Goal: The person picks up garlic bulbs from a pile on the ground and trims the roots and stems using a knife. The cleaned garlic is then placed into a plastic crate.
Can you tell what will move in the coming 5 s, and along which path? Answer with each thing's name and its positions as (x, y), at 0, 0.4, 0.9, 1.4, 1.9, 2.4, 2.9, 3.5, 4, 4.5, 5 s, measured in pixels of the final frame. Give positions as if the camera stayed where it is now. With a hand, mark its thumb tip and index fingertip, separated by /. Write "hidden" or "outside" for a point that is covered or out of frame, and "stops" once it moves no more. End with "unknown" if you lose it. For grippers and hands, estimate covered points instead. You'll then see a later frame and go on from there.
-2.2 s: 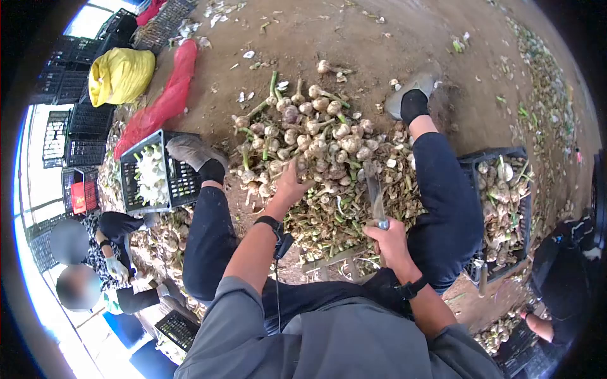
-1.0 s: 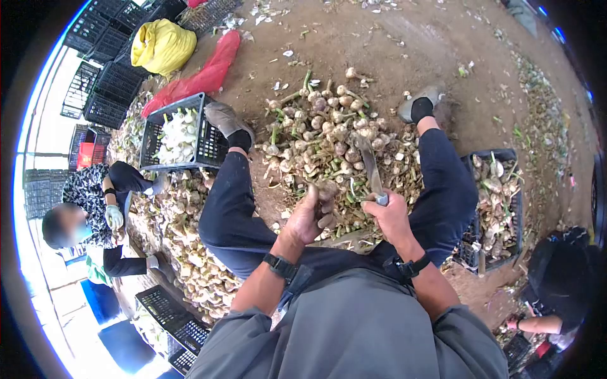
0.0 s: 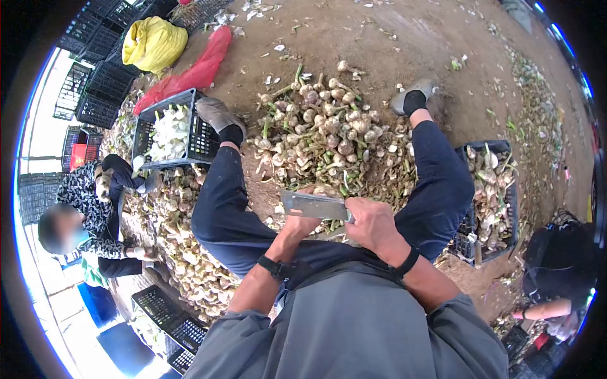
cleaver knife: (324, 208) (357, 180) (353, 191) (360, 173) (359, 162) (367, 158) (356, 191) (357, 158) (399, 157) (378, 165) (356, 173)
garlic bulb with stem: (317, 193) (318, 198) (327, 211) (328, 209) (331, 226) (331, 219) (317, 191) (319, 218) (303, 186) (271, 191) (186, 239)
left hand: (322, 203)/(318, 199) (329, 211)/(323, 201) (323, 229)/(341, 215) (331, 221)/(343, 210) (340, 238)/(345, 229) (342, 201)/(346, 204) (326, 185)/(328, 174) (326, 187)/(334, 197) (289, 174)/(301, 175) (247, 170)/(262, 166) (164, 234)/(171, 226)
right hand: (349, 216)/(352, 211) (371, 197)/(374, 193) (359, 207)/(358, 200) (367, 199)/(367, 198) (352, 190)/(354, 191) (354, 186)/(354, 184) (355, 208)/(359, 209) (342, 185)/(343, 186) (375, 187)/(378, 191) (369, 192)/(374, 190) (350, 193)/(357, 192)

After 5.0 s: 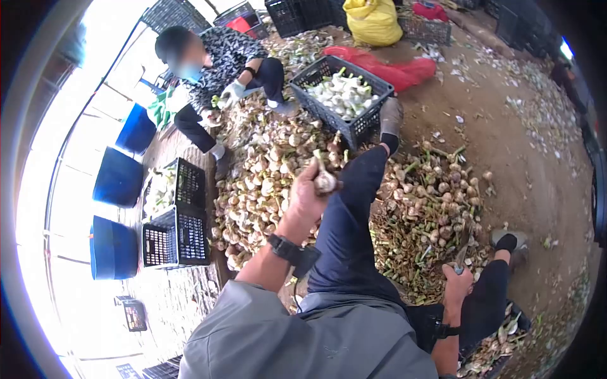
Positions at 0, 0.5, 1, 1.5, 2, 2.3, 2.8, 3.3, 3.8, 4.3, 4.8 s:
cleaver knife: (461, 256) (468, 261) (484, 269) (479, 266) (481, 253) (468, 265) (473, 277) (477, 272) (472, 265) (451, 253) (428, 258)
small garlic bulb with stem: hidden hidden hidden (441, 209) (457, 251) (445, 231) hidden hidden hidden hidden hidden
garlic bulb with stem: hidden hidden hidden hidden hidden hidden hidden hidden (442, 223) (433, 246) (426, 249)
left hand: (311, 160)/(324, 161) (235, 174)/(234, 178) (437, 203)/(441, 197) (445, 214)/(440, 212) (446, 250)/(445, 251) (452, 238)/(451, 236) (495, 246)/(488, 251) (441, 230)/(444, 217) (445, 234)/(440, 217) (431, 261)/(429, 249) (423, 263)/(422, 259)
right hand: (448, 265)/(449, 268) (452, 270)/(451, 277) (468, 272)/(466, 274) (468, 268)/(464, 271) (469, 255)/(464, 258) (455, 267)/(449, 271) (455, 280)/(455, 280) (462, 272)/(462, 273) (460, 266)/(458, 268) (446, 267)/(447, 269) (431, 276)/(435, 276)

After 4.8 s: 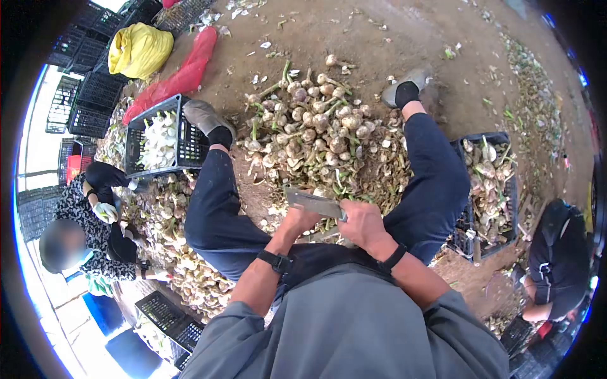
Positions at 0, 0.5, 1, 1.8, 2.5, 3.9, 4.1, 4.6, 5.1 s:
cleaver knife: (321, 206) (326, 196) (342, 191) (356, 188) (324, 187) (353, 156) (353, 160) (361, 191) (327, 214)
garlic bulb with stem: (318, 193) (317, 198) (323, 214) (313, 208) (317, 245) hidden hidden hidden hidden
garlic bulb with green stem: hidden hidden hidden hidden hidden (299, 160) (340, 193) (324, 204) (324, 203)
left hand: (327, 208)/(325, 204) (329, 209)/(325, 201) (325, 228)/(334, 213) (311, 216)/(326, 202) (320, 255)/(328, 239) (271, 172)/(272, 170) (299, 202)/(301, 195) (338, 218)/(330, 205) (332, 218)/(329, 215)
right hand: (341, 216)/(346, 212) (353, 201)/(356, 199) (351, 206)/(352, 202) (359, 204)/(362, 202) (331, 222)/(330, 221) (345, 172)/(347, 181) (346, 177)/(345, 183) (351, 204)/(354, 199) (347, 228)/(351, 222)

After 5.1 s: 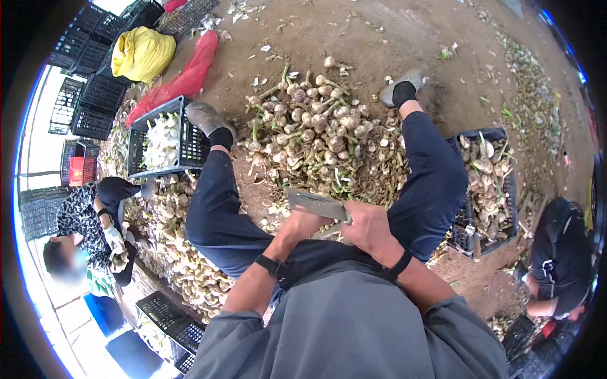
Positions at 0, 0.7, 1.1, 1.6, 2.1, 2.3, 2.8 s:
cleaver knife: (324, 208) (340, 194) (326, 209) (359, 169) (358, 160) (353, 170) (357, 173)
garlic bulb with green stem: (321, 198) (321, 197) (320, 193) (310, 181) (312, 205) (312, 196) (262, 186)
left hand: (329, 213)/(327, 211) (333, 208)/(331, 196) (324, 209)/(318, 198) (308, 181)/(317, 175) (327, 202)/(328, 198) (326, 196)/(322, 188) (271, 187)/(268, 175)
right hand: (343, 221)/(348, 216) (359, 205)/(362, 198) (348, 217)/(350, 208) (348, 190)/(353, 198) (345, 183)/(346, 186) (346, 184)/(351, 184) (354, 198)/(360, 198)

